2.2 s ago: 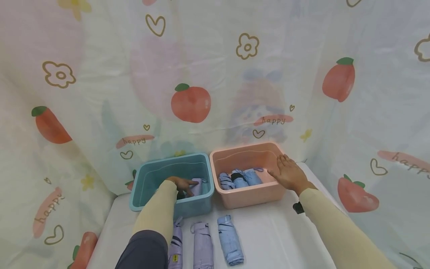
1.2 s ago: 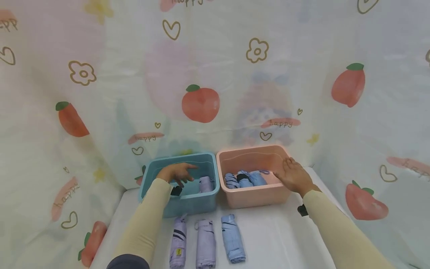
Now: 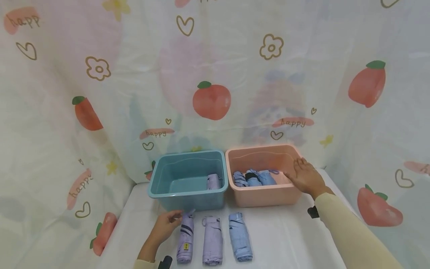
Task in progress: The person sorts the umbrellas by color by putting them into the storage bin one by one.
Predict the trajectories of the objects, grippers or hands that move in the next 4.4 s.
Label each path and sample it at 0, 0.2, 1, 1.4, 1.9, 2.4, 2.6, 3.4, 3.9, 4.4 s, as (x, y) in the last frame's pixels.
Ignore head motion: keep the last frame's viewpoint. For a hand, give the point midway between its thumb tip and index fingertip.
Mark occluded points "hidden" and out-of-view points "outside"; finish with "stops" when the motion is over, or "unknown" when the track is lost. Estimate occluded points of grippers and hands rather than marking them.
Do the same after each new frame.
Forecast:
lilac folded umbrella with black stripes: (186, 238) (186, 238) (189, 239) (184, 236) (176, 216) (182, 187) (181, 178) (189, 171) (192, 180) (196, 183)
left hand: (191, 214) (192, 222) (203, 229) (199, 228) (193, 211) (198, 184) (197, 175) (206, 169) (207, 179) (205, 184)

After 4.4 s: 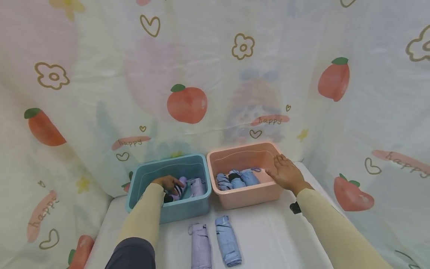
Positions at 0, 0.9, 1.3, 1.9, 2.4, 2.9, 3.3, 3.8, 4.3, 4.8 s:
left hand: (188, 190) (190, 191) (197, 191) (195, 188) (184, 171) (183, 185) (186, 200) (193, 228) (206, 244) (212, 244)

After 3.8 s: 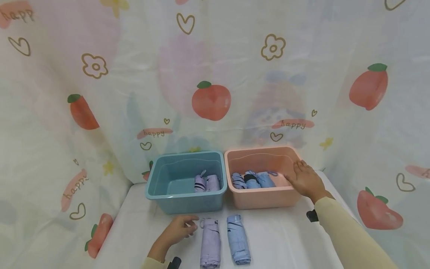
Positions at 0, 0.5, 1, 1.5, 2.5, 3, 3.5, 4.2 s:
lilac folded umbrella: (210, 243) (210, 243) (212, 242) (212, 242) (176, 196) (171, 169) (171, 172) (179, 183)
left hand: (207, 222) (218, 239) (223, 241) (222, 240) (187, 198) (181, 170) (182, 172) (189, 183)

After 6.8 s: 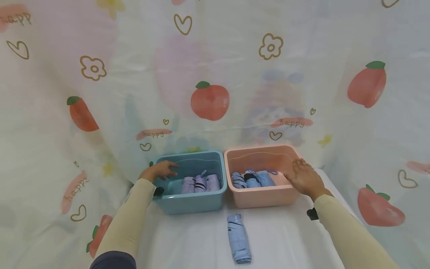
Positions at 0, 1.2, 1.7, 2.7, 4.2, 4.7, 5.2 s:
light blue folded umbrella: (239, 238) (239, 238) (239, 238) (239, 238) (235, 238) (237, 235) (245, 225)
left hand: (186, 171) (174, 179) (175, 181) unknown
right hand: (296, 166) (296, 167) (296, 165) (288, 212) (240, 239) (244, 236) (251, 228)

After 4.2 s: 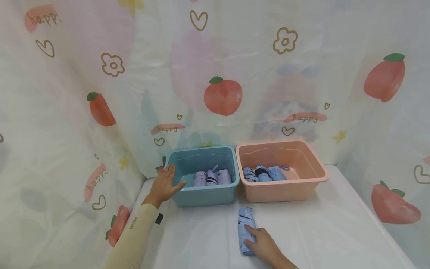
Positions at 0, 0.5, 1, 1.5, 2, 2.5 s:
light blue folded umbrella: (247, 232) (250, 229) (258, 218) (282, 197) (301, 157) hidden
right hand: (252, 232) (256, 230) (264, 222) (287, 201) (306, 163) unknown

